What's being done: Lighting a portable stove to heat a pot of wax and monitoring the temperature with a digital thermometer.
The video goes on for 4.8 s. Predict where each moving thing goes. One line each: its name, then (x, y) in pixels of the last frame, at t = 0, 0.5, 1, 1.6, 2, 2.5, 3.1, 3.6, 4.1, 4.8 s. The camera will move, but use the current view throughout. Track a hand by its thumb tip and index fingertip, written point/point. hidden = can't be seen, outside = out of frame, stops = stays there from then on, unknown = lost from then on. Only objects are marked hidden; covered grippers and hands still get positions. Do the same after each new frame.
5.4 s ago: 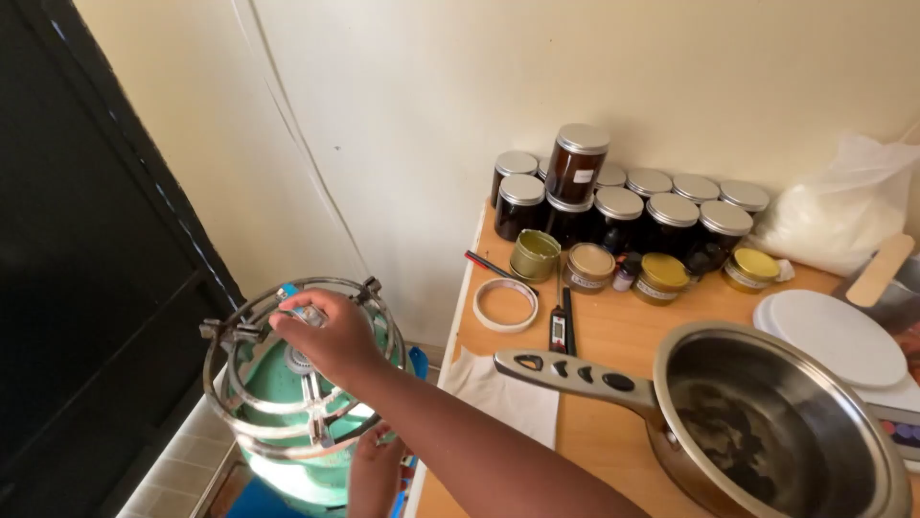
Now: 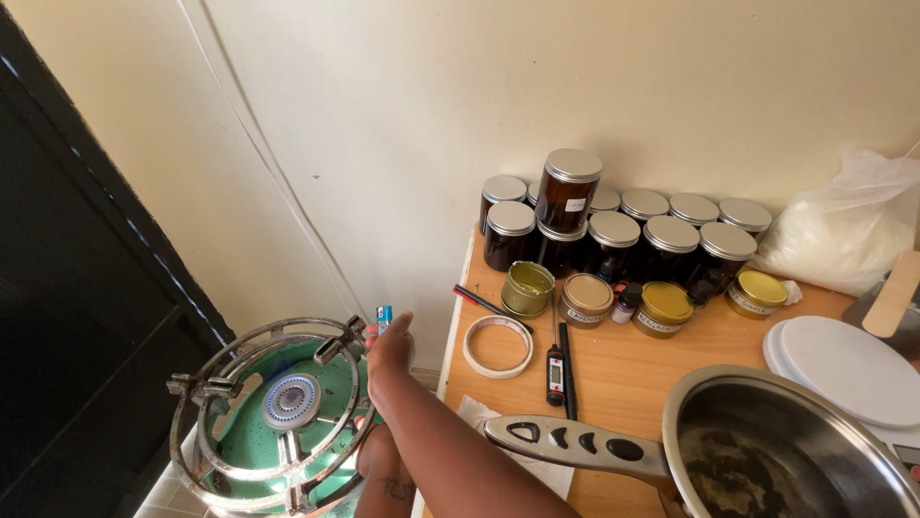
clear lighter with blue top: (384, 321) (366, 302) (480, 346) (730, 344) stops
steel saucepan with long handle: (783, 460) (783, 460) (783, 460) (769, 477) (763, 474) (713, 416) (400, 334) (271, 367) (254, 375) (237, 371)
right hand: (410, 314)/(367, 329) (356, 309)/(346, 320) (495, 416)/(481, 352) (803, 341)/(791, 359) (839, 398)/(853, 442) (801, 332)/(807, 368) (481, 269)/(481, 289) (342, 307)/(351, 316) (323, 318)/(342, 320) (305, 310)/(324, 314)

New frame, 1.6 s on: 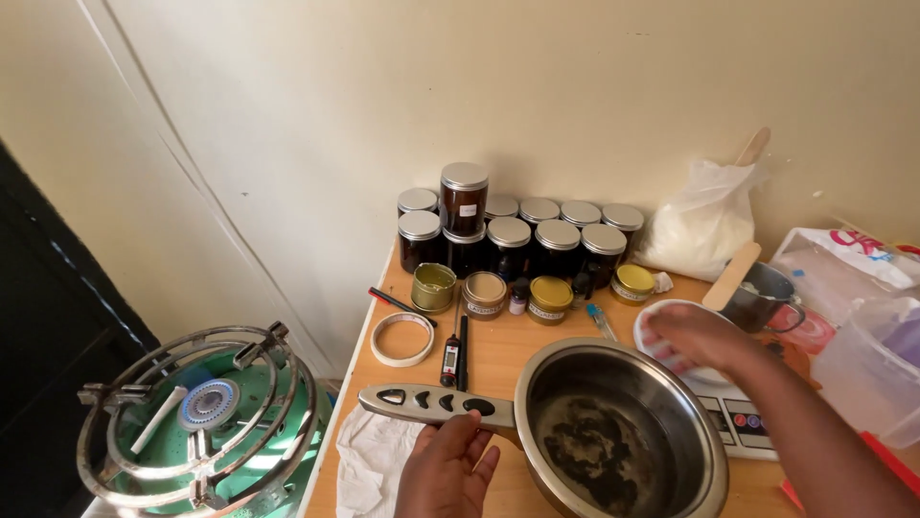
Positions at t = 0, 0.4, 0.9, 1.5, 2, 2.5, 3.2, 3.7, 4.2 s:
steel saucepan with long handle: (618, 432) (620, 432) (564, 380) (285, 322) (169, 362) (155, 373) (136, 368) (138, 363) (149, 361)
left hand: (475, 412)/(462, 412) (471, 418)/(462, 400) (397, 368)/(398, 372) (92, 314)/(112, 306) outside/(8, 384) outside outside outside outside
right hand: (644, 316)/(641, 333) (656, 356)/(671, 392) (607, 299)/(616, 329) (356, 263)/(360, 280) (242, 306)/(251, 313) (227, 318)/(242, 318) (208, 310)/(224, 312) (200, 302)/(208, 306) (196, 298)/(199, 305)

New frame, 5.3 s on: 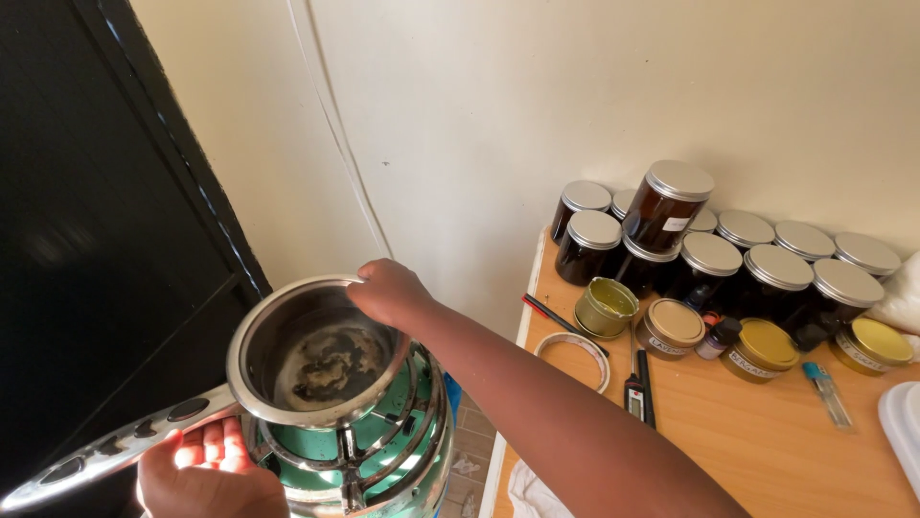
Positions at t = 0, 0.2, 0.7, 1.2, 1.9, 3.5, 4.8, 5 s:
digital probe thermometer: (634, 401) (634, 401) (634, 401) (634, 401) hidden (566, 310) (579, 301) (581, 299)
white paper towel: (529, 492) (529, 492) (529, 492) (529, 492) (529, 492) hidden outside (791, 495)
left hand: (175, 438)/(187, 418) (184, 432)/(195, 426) (224, 423)/(197, 448) (596, 379)/(540, 360) (645, 410)/(620, 372) (650, 376)/(639, 355) (680, 395)/(662, 372) (676, 396)/(660, 374)
right hand: (356, 290)/(368, 272) (367, 288)/(373, 263) (557, 286)/(543, 283) (640, 382)/(653, 383) (675, 431)/(637, 442) unknown

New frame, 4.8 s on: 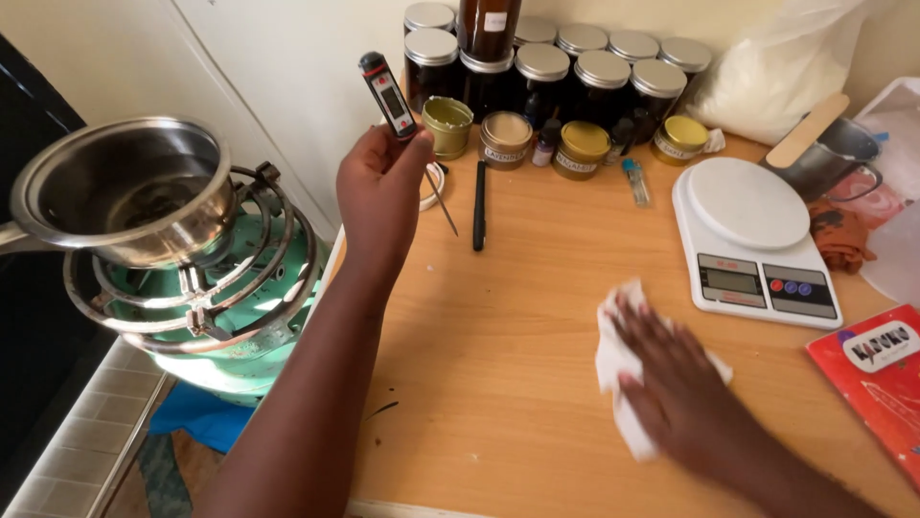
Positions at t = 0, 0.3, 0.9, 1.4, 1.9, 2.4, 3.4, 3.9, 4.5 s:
white paper towel: (647, 367) (587, 258) (618, 338) (555, 346) (741, 433) (573, 241) (517, 289) (527, 279) (531, 383)
red exercise book: (884, 381) (884, 381) (884, 381) (884, 381) (884, 381) (852, 380) (794, 377) (817, 401) (817, 401)
left hand: (431, 135)/(428, 127) (430, 139)/(428, 130) (436, 139)/(441, 143) (429, 137)/(435, 137) (434, 139)/(441, 148) (428, 139)/(426, 135) (425, 127)/(435, 145) (442, 141)/(439, 139) (436, 139)/(436, 137)
right hand: (622, 374)/(607, 315) (555, 259)/(559, 216) (597, 352)/(584, 292) (533, 361)/(508, 302) (701, 450)/(720, 374) (541, 251)/(544, 212) (776, 444)/(770, 376) (500, 304)/(517, 249) (518, 425)/(508, 343)

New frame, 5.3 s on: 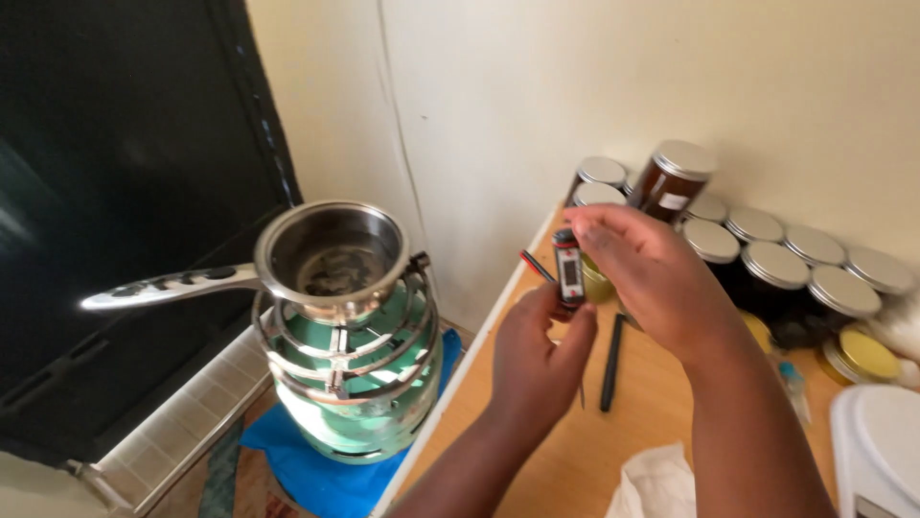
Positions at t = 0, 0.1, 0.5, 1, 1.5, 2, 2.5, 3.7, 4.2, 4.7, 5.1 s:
digital probe thermometer: (569, 270) (574, 279) (634, 233) (637, 193) (478, 237) (441, 241) (442, 243) (433, 248) (426, 248) (424, 250) (415, 252)
left hand: (587, 310)/(582, 319) (588, 311)/(581, 327) (539, 289)/(537, 268) (462, 275)/(461, 268) (293, 272)/(253, 310) (187, 238)/(193, 247) (200, 253)/(219, 267) (207, 269)/(225, 281) (203, 270)/(221, 278) (203, 279)/(223, 287) (196, 280)/(222, 289)
right hand: (584, 221)/(563, 218) (558, 240)/(545, 239) (647, 192)/(651, 178) (663, 196)/(673, 176) (497, 238)/(500, 237) (451, 245)/(466, 231) (451, 245)/(463, 232) (446, 249)/(453, 235) (439, 249)/(446, 236) (432, 254)/(447, 238) (426, 257)/(433, 235)

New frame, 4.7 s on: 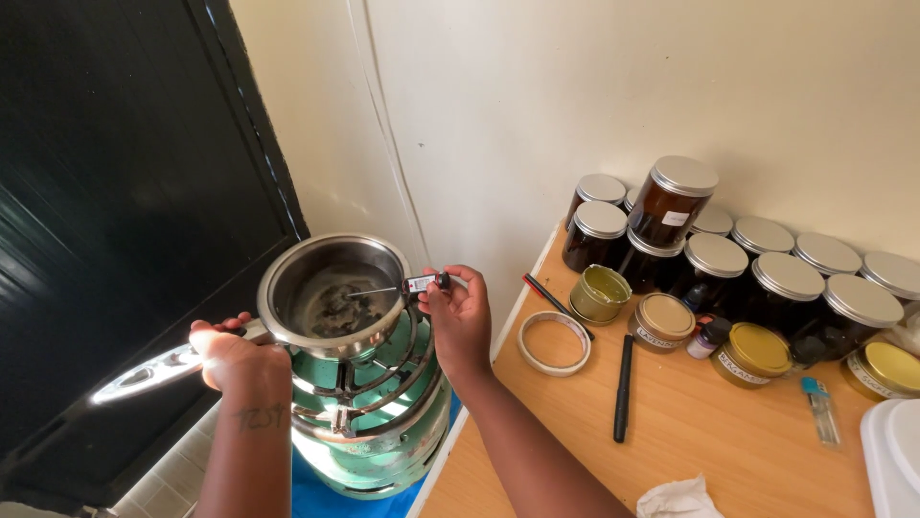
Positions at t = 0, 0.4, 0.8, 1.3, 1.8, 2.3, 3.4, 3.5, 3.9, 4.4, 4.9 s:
left hand: (204, 326)/(223, 333) (196, 329)/(221, 336) (195, 326)/(225, 334) (193, 325)/(223, 336) (198, 327)/(223, 337) (200, 326)/(224, 335) (209, 329)/(217, 336) (208, 330)/(215, 353) (203, 328)/(225, 333) (230, 319)/(241, 336) (227, 328)/(248, 335)

